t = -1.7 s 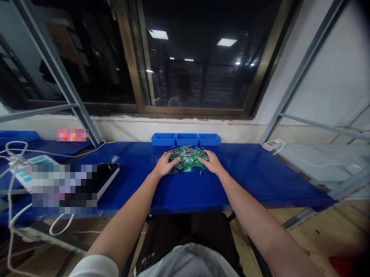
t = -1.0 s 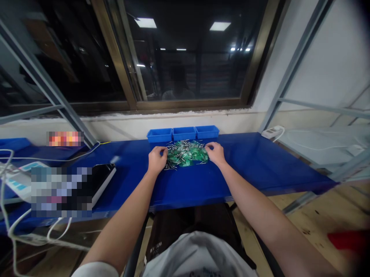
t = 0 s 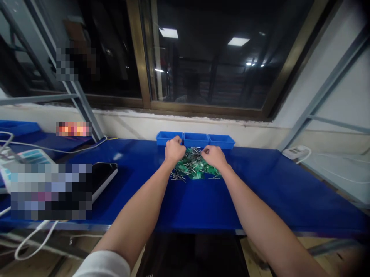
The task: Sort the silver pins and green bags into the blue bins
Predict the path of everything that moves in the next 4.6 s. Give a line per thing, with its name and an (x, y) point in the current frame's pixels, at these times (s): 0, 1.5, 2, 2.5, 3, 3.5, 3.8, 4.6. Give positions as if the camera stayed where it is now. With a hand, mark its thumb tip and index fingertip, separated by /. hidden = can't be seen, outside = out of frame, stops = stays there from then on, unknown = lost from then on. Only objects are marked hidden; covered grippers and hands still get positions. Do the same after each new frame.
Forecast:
small green bag: hidden (198, 144) (175, 141) hidden hidden hidden hidden hidden
left hand: (178, 150)/(181, 147) (196, 149)/(193, 142) (170, 138)/(170, 138) (176, 145)/(176, 141) (186, 155)/(190, 152) (188, 155)/(192, 153) (188, 156)/(192, 154) (195, 158)/(197, 147)
right hand: (203, 153)/(203, 154) (202, 148)/(203, 145) (202, 152)/(200, 150) (207, 152)/(205, 150) (211, 165)/(203, 155) (211, 170)/(203, 159) (210, 166)/(203, 158) (207, 155)/(199, 153)

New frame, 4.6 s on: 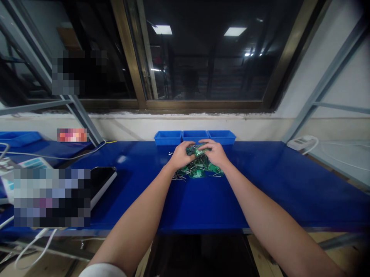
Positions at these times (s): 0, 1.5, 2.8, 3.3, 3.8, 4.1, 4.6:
small green bag: hidden hidden (188, 141) (196, 144) (181, 145) hidden hidden
left hand: (195, 156)/(196, 144) (172, 140)/(168, 134) (186, 140)/(186, 138) (194, 143)/(191, 140) (177, 139)/(180, 139) (171, 138)/(165, 132) (184, 152)/(188, 148)
right hand: (207, 151)/(198, 150) (203, 147)/(201, 148) (200, 149)/(199, 142) (201, 144)/(201, 148) (201, 145)/(201, 150) (201, 147)/(201, 151) (219, 149)/(214, 146)

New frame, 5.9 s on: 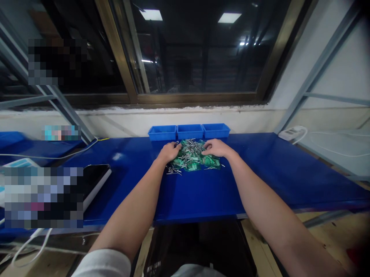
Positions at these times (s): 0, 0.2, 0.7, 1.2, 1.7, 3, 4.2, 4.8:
small green bag: hidden hidden hidden (198, 141) (192, 143) (167, 136) hidden hidden
left hand: (181, 144)/(178, 145) (181, 145)/(178, 145) (180, 142)/(177, 143) (186, 140)/(183, 137) (189, 151)/(193, 138) (164, 132)/(165, 134) (184, 148)/(189, 146) (187, 149)/(190, 146)
right hand: (203, 154)/(203, 149) (202, 149)/(205, 148) (205, 154)/(206, 153) (202, 137)/(200, 137) (199, 143)/(196, 142) (197, 141)/(197, 142) (198, 148)/(196, 147) (195, 149)/(194, 151)

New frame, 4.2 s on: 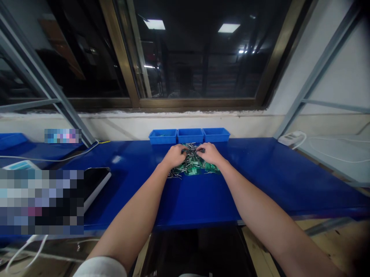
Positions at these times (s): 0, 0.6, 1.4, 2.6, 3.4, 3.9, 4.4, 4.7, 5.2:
silver pin: hidden hidden (191, 145) (213, 133) hidden hidden hidden hidden hidden
left hand: (185, 152)/(189, 150) (187, 153)/(190, 150) (190, 148)/(191, 151) (184, 146)/(184, 143) (191, 154)/(190, 152) (190, 148)/(189, 143) (189, 149)/(190, 149) (190, 148)/(189, 151) (187, 146)/(188, 147)
right hand: (198, 152)/(196, 151) (195, 153)/(195, 155) (193, 149)/(193, 149) (211, 138)/(210, 133) (198, 152)/(198, 152) (199, 145)/(198, 147) (194, 152)/(193, 148) (194, 150)/(194, 149) (199, 143)/(202, 147)

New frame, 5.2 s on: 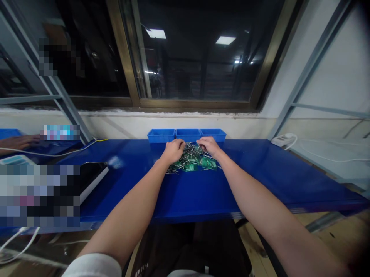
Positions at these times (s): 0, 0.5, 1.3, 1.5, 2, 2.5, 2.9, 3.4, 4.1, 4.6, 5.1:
silver pin: hidden hidden hidden hidden (192, 144) (190, 146) (191, 146) (200, 143) hidden hidden hidden
left hand: (185, 144)/(186, 145) (185, 147)/(185, 147) (188, 153)/(188, 152) (188, 153)/(188, 151) (189, 147)/(191, 148) (187, 146)/(188, 148) (190, 147)/(190, 148) (183, 148)/(186, 146) (184, 149)/(186, 147) stops
right hand: (197, 141)/(199, 145) (203, 142)/(202, 138) (194, 151)/(193, 152) (194, 151)/(193, 152) (193, 146)/(192, 147) (190, 147)/(191, 146) (191, 146)/(193, 147) (200, 142)/(201, 145) (210, 134)/(214, 129) (203, 146)/(202, 147) (201, 149)/(204, 151)

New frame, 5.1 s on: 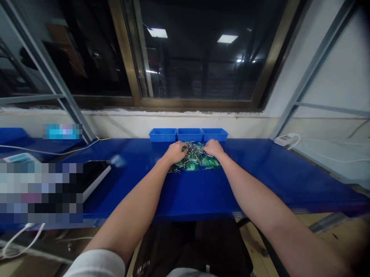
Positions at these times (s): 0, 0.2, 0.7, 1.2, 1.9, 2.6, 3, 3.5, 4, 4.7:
silver pin: hidden hidden hidden (195, 144) (192, 143) (208, 140) (214, 135) hidden hidden hidden
right hand: (203, 148)/(206, 150) (203, 149)/(206, 148) (202, 148)/(205, 148) (194, 138)/(195, 143) (194, 144)/(193, 143) (208, 136)/(208, 141) (214, 134)/(213, 136) (206, 135)/(211, 143) (213, 131)/(212, 131) (208, 145)/(210, 147)

